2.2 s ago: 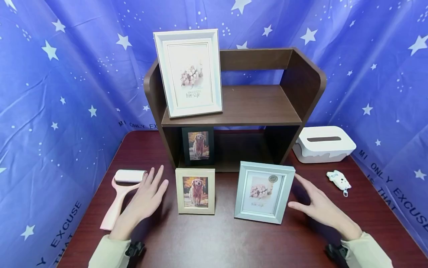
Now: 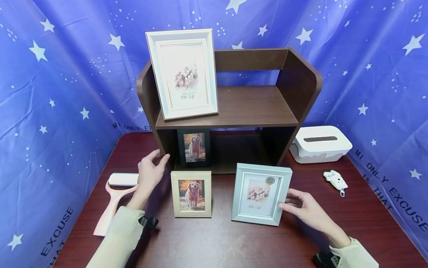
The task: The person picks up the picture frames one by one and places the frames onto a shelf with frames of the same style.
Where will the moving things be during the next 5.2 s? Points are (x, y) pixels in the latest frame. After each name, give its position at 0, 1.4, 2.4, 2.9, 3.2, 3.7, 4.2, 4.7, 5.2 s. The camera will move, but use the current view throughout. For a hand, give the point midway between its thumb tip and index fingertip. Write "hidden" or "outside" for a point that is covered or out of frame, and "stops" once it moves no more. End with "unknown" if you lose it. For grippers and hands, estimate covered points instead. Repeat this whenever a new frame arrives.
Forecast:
light blue picture frame with flower print: (261, 194) (259, 194) (265, 180) (275, 153) (277, 141) (287, 111) (287, 81) (274, 67) (264, 70)
right hand: (283, 199) (282, 202) (290, 187) (303, 161) (307, 150) (317, 126) (316, 96) (298, 79) (289, 80)

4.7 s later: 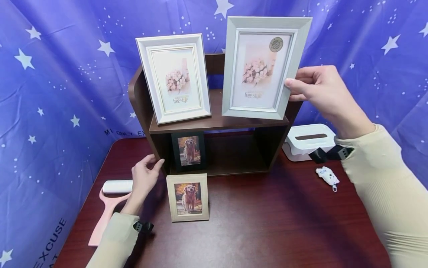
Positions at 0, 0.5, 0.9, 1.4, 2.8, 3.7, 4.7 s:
light blue picture frame with flower print: (263, 69) (254, 72) (249, 73) (245, 74) stops
right hand: (286, 80) (278, 81) (273, 81) (270, 82) (269, 83) (272, 79) (287, 116)

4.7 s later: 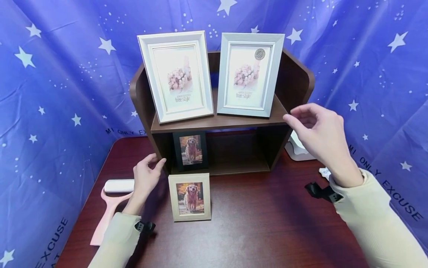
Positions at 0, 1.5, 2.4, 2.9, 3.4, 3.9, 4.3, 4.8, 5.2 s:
small beige picture frame with dog photo: (190, 197) (190, 197) (190, 197) (190, 197) (190, 197) (190, 197) (193, 196) (206, 185) (218, 177)
left hand: (164, 157) (165, 157) (161, 173) (173, 193) (178, 201) (178, 201) (181, 199) (193, 187) (206, 178)
right hand: (291, 115) (285, 146) stops

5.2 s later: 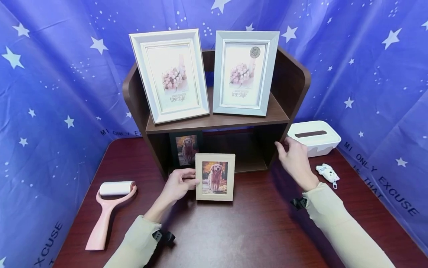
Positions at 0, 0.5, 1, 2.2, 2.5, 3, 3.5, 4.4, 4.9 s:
small beige picture frame with dog photo: (215, 177) (224, 167) (232, 156) (235, 148) stops
left hand: (202, 178) (212, 167) (220, 156) (223, 147) stops

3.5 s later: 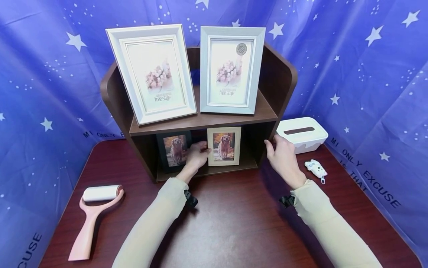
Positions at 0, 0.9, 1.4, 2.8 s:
left hand: (212, 147) (213, 145) (213, 145) (203, 154)

